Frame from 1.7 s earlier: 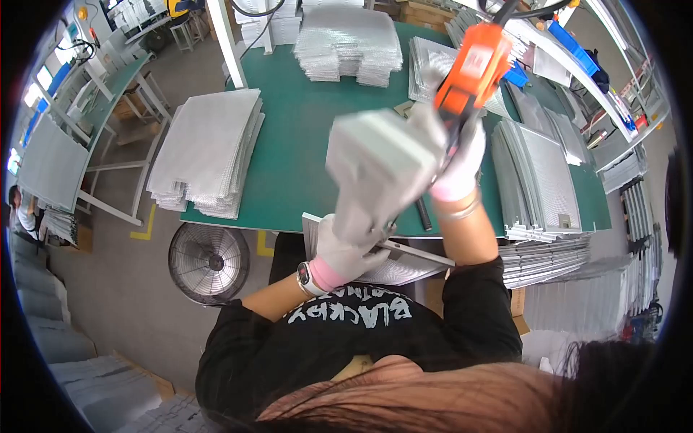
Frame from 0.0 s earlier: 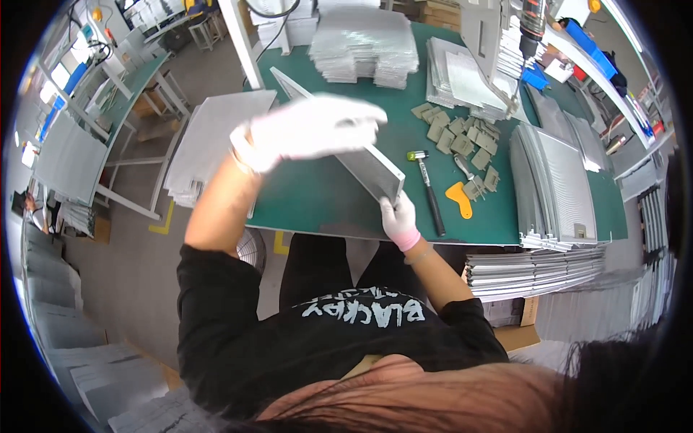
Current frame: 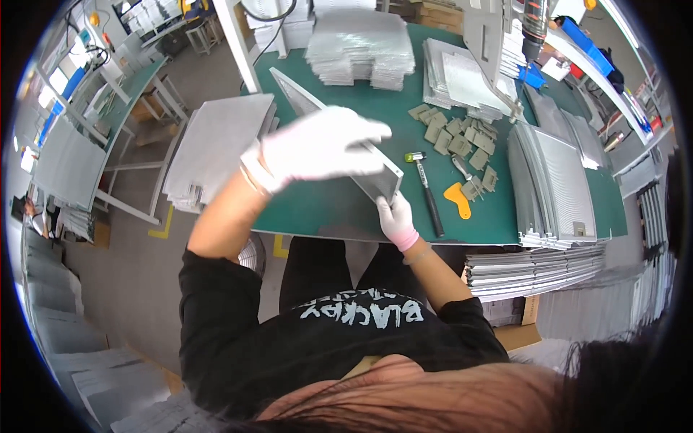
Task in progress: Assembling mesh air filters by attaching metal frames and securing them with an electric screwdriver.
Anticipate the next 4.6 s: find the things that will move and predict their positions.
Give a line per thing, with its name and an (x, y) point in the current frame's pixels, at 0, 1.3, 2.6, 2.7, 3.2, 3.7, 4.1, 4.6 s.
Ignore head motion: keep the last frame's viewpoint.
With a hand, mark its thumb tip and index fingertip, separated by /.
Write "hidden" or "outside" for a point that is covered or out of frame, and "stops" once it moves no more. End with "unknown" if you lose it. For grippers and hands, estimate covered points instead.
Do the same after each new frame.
framed mesh filter: (363, 173) (337, 120) (584, 180) (565, 186) (563, 186) (564, 176) stops
small mallet with black handle: (427, 191) (478, 182) (427, 185) stops
fine grey notched mesh sheet: (217, 143) (217, 143) (217, 143) (222, 137) (217, 136) (343, 176) stops
left hand: (369, 156)/(377, 124) (421, 164)/(405, 151) (234, 187)/(204, 172) (234, 191)/(203, 173) (173, 161)/(170, 151) (347, 243)/(340, 215) (329, 55)/(316, 43) (319, 11)/(305, 5)
right hand: (380, 202)/(378, 185) (487, 228)/(486, 185) (590, 233)/(591, 226) (575, 230)/(573, 235) (570, 225)/(580, 227) (424, 212)/(426, 194) (387, 205)/(380, 185) (387, 206)/(379, 186)

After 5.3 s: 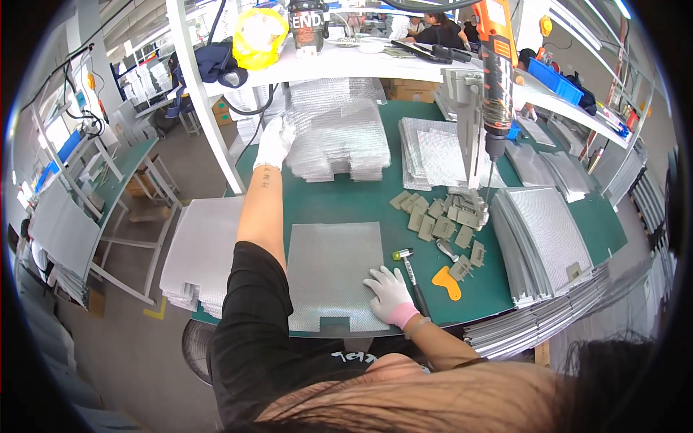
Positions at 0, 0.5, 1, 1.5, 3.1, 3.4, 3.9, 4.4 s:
coarse see-through notched mesh sheet: (338, 128) (339, 127) (354, 133) (342, 129) (342, 253) (338, 269) (338, 276) (339, 276)
left hand: (279, 120)/(283, 115) (289, 124)/(290, 121) (289, 123)/(289, 121) (294, 120)/(297, 125) (289, 296)/(282, 273) (305, 303)/(287, 282) stops
right hand: (377, 298)/(369, 280) (377, 298)/(370, 279) (373, 299)/(365, 281) (378, 298)/(369, 280) (414, 292)/(411, 267) (387, 295)/(405, 261) (383, 297)/(391, 274) (381, 298)/(388, 278)

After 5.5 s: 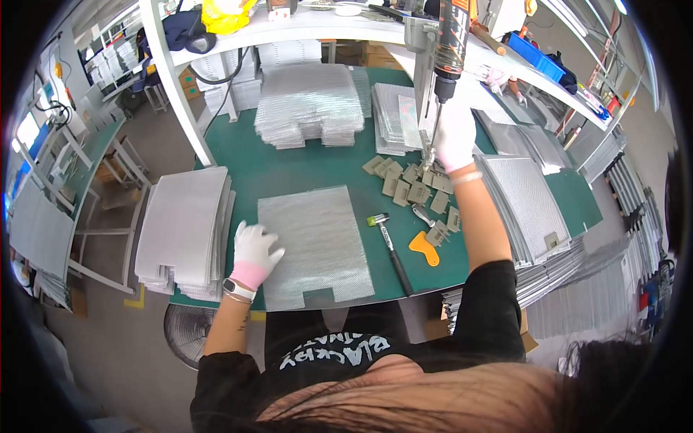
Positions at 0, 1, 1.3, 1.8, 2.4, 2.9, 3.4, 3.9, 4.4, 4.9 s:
shiny silver notched mesh sheet: (471, 103) (312, 239) (310, 247) (310, 247) (312, 248) (313, 255) (316, 260) stops
grey-green plastic latch: hidden hidden hidden hidden hidden (421, 173) (339, 340) (332, 323) stops
left hand: (283, 250)/(275, 239) (290, 284)/(264, 256) (291, 285)/(266, 261) (287, 286)/(264, 260) (300, 280)/(300, 273) (301, 288)/(301, 282) (307, 322)/(316, 323) (309, 319)/(320, 321) (323, 321)/(331, 326) (316, 325)/(326, 321)
right hand: (442, 113)/(442, 101) (357, 263)/(368, 228) (350, 265)/(360, 237) (349, 267)/(356, 244) (410, 191)/(420, 186) (418, 185)/(421, 182) (341, 343)/(340, 340) (335, 322)/(336, 324) (353, 310)/(350, 317) (347, 314)/(347, 318)

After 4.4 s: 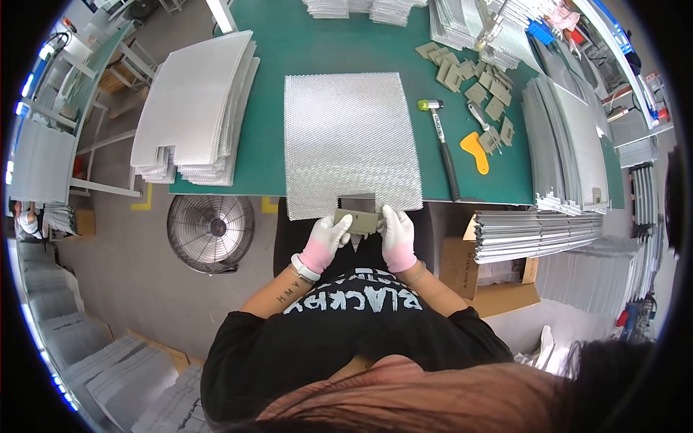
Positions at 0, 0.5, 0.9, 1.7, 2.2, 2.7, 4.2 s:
shiny silver notched mesh sheet: (351, 143) (351, 143) (354, 140) (365, 154) (366, 159) (369, 159) (374, 154)
grey-green plastic latch: (356, 222) (357, 218) (361, 215) (397, 219) (403, 225) (403, 222) (355, 186)
left hand: (349, 216)/(357, 222) (341, 219)/(353, 215) (347, 227)/(357, 231) (391, 203)/(398, 172) (391, 212)/(398, 183) (395, 206)/(396, 182) (392, 187)/(395, 174)
right hand: (386, 207)/(380, 216) (377, 211)/(376, 216) (372, 217)/(362, 210) (406, 204)/(395, 206) (409, 208)/(397, 214) (403, 206)/(397, 206) (414, 205)/(397, 215)

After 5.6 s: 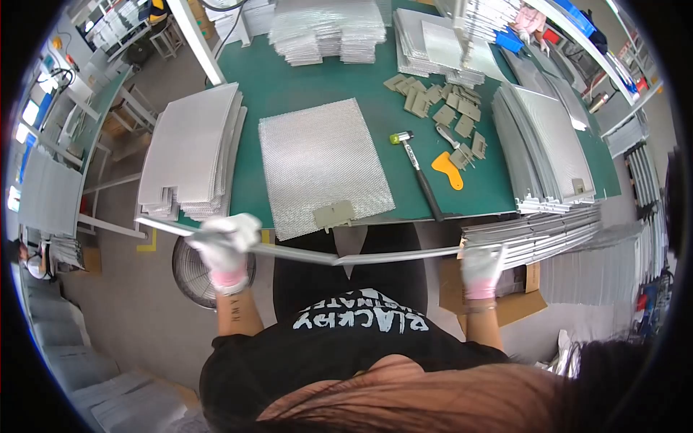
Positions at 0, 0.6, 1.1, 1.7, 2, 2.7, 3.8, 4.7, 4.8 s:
shiny silver notched mesh sheet: (324, 167) (324, 167) (326, 164) (326, 175) (319, 154) (315, 140) (354, 115) (278, 25) outside
grey-green plastic latch: (334, 214) (334, 214) (342, 210) (325, 226) (317, 198) (319, 182) (366, 193) (303, 165) (322, 127)
bendable metal frame strip: (338, 260) (405, 241) (390, 228) (391, 240) (392, 230) (401, 235) (431, 249) (413, 222) (420, 199)
left hand: (204, 249)/(253, 231) (274, 246)/(272, 234) (277, 145)/(260, 143) (362, 236)/(376, 236) (364, 189)/(373, 189) (374, 174)/(384, 174) (290, 205)/(282, 180) (194, 189)/(195, 177) (205, 147)/(204, 131)
right hand: (500, 243)/(481, 238) (434, 119)/(426, 129) (372, 158)/(383, 143) (376, 201)/(384, 194) (390, 224)/(399, 196) (384, 180)/(380, 164) (427, 183)/(423, 173) (417, 144)/(413, 114) (435, 110)/(431, 105)

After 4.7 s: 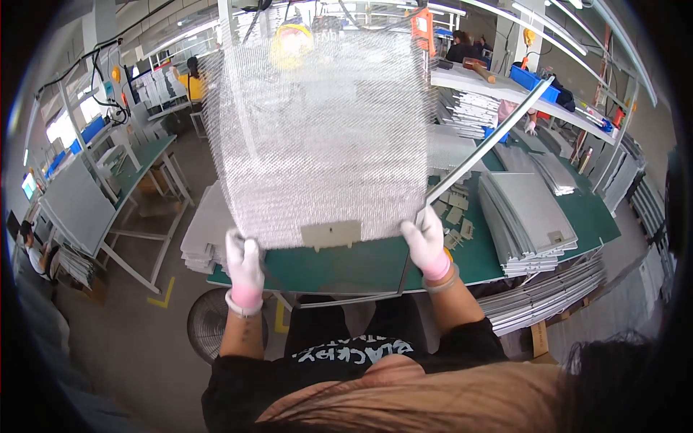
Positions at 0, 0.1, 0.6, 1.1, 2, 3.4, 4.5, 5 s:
shiny silver notched mesh sheet: (323, 141) (341, 110) (354, 122) (361, 183) (358, 229) (364, 321) (359, 231) (356, 239)
grey-green plastic latch: (331, 234) (345, 210) (359, 204) (358, 243) (356, 268) (359, 273) (355, 257) hidden
bendable metal frame strip: (405, 273) (409, 257) (408, 253) (411, 248) (427, 229) (419, 292) (428, 216) (457, 213)
left hand: (251, 238)/(252, 231) (265, 212)/(265, 201) (301, 208)/(298, 193) (299, 217)/(301, 196) (335, 270)/(301, 255) (337, 298)/(347, 284) (302, 219)/(301, 209) (306, 239)/(300, 252)
right hand: (406, 221)/(403, 201) (417, 198)/(415, 194) (416, 200)/(421, 206) (419, 211)/(420, 195) (378, 267)/(413, 243) (447, 341)/(449, 329) (402, 250)/(414, 229) (435, 232)/(432, 231)

